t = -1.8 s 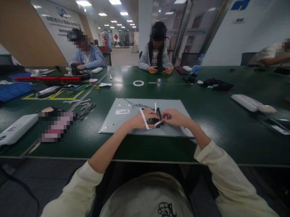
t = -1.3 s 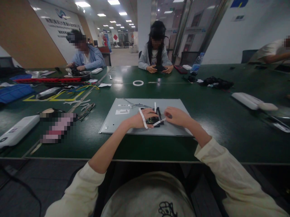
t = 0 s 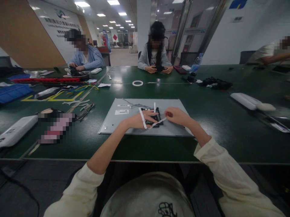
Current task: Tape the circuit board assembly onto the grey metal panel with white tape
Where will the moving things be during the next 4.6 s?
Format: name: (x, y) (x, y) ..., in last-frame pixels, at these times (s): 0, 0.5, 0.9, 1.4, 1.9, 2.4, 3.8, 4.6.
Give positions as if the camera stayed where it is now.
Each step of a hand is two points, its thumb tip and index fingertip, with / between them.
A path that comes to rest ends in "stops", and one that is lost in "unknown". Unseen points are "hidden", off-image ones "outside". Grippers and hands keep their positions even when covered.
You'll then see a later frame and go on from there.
circuit board assembly with black bracket and wires: (154, 119) (154, 119) (152, 118) (152, 118) (152, 118) (152, 118) (147, 114) (147, 114)
long white tape strip: (143, 118) (141, 115) (140, 114) (141, 114) (141, 115) (140, 114) (141, 100) (137, 113)
left hand: (150, 127)/(158, 124) (152, 123)/(156, 121) (149, 117)/(153, 116) (149, 118)/(153, 117) (149, 118)/(153, 117) (149, 117)/(154, 114) (134, 100)/(137, 101) (137, 108)/(138, 109)
right hand: (168, 117)/(166, 117) (167, 113)/(165, 113) (156, 103)/(157, 105) (155, 106)/(154, 100) (155, 107)/(153, 108) (159, 100)/(155, 99) (145, 106)/(142, 106) (139, 119)/(138, 120)

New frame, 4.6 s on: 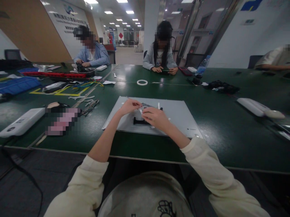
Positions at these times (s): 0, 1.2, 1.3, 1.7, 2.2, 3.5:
circuit board assembly with black bracket and wires: (144, 119) (144, 119) (144, 119) (144, 119) (144, 119) (174, 105)
grey metal panel: (152, 116) (152, 116) (152, 116) (152, 116) (152, 116) (178, 109)
long white tape strip: (141, 112) (141, 118) (141, 118) (141, 121) (138, 117) hidden
left hand: (142, 107)/(143, 107) (139, 114)/(144, 112) (139, 114)/(143, 112) (142, 119)/(142, 119) (138, 112)/(138, 113) (137, 106)/(135, 108)
right hand: (143, 117)/(142, 119) (141, 129)/(141, 131) (141, 129)/(142, 132) (140, 128)/(144, 133) (137, 134)/(139, 132) (154, 108)/(154, 104)

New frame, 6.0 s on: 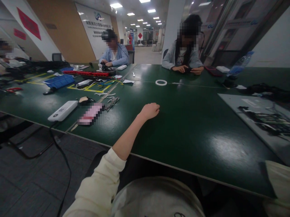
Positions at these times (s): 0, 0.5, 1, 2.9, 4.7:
circuit board assembly with black bracket and wires: (271, 122) (267, 111) (264, 104) (176, 117) (171, 116)
left hand: (159, 110)/(157, 112) (159, 111)/(157, 113) (160, 111)/(158, 113) (174, 119)/(179, 113) (172, 125)/(174, 112)

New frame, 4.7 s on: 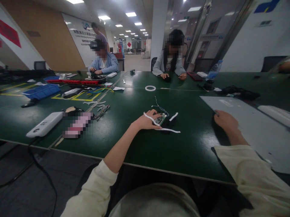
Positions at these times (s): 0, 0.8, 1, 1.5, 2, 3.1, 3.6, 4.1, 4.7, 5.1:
circuit board assembly with black bracket and wires: (159, 120) (161, 119) (161, 119) (161, 119) (160, 119) (156, 108) (157, 108) (157, 107) (158, 105) (161, 107)
grey metal panel: hidden (253, 125) (254, 125) (256, 125) (255, 126) (237, 130) (233, 128) (231, 127) (212, 126) (186, 131)
long white tape strip: (152, 119) (150, 118) (150, 118) (150, 118) (149, 116) (143, 109) stops
white tape strip: (170, 130) (170, 130) (170, 130) (170, 130) (170, 130) (169, 113) (168, 113) (168, 113) (165, 111) (171, 112)
left hand: (162, 129)/(162, 116) (159, 129)/(161, 117) (158, 129)/(161, 117) (158, 129)/(161, 117) (159, 128)/(160, 116) (155, 115)/(154, 105) (155, 115)/(155, 105) (156, 115)/(155, 104) stops

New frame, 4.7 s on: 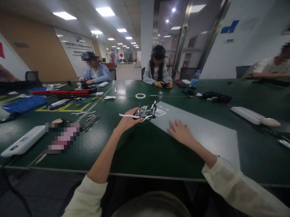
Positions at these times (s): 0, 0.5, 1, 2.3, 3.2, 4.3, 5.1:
circuit board assembly with black bracket and wires: (145, 112) (147, 114) (152, 120) (156, 130) (158, 132) (155, 129) (152, 132)
grey metal panel: (193, 128) (171, 134) (152, 134) stops
long white tape strip: (129, 116) (131, 116) (138, 121) (148, 126) (145, 128) (127, 132) (121, 127)
white tape strip: (149, 118) (154, 118) (159, 125) hidden hidden hidden hidden
left hand: (142, 119)/(141, 109) (144, 120)/(142, 110) (149, 125)/(148, 114) (157, 131)/(159, 125) (154, 135)/(155, 125) (135, 141)/(137, 127) (129, 130)/(133, 125)
right hand: (169, 129)/(171, 122) (155, 143)/(154, 130) (147, 151)/(142, 137) (164, 127)/(161, 127) (166, 125)/(163, 125) (159, 133)/(157, 126) (157, 136)/(155, 129)

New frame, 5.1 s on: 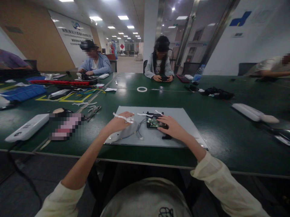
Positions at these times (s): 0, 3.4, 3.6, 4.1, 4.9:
long white tape strip: (123, 118) (176, 161) (142, 111) (141, 116) (133, 115)
left hand: (132, 121)/(135, 117) (195, 161)/(203, 158) (153, 111)/(157, 106) (151, 124)/(151, 108) (144, 126)/(143, 107)

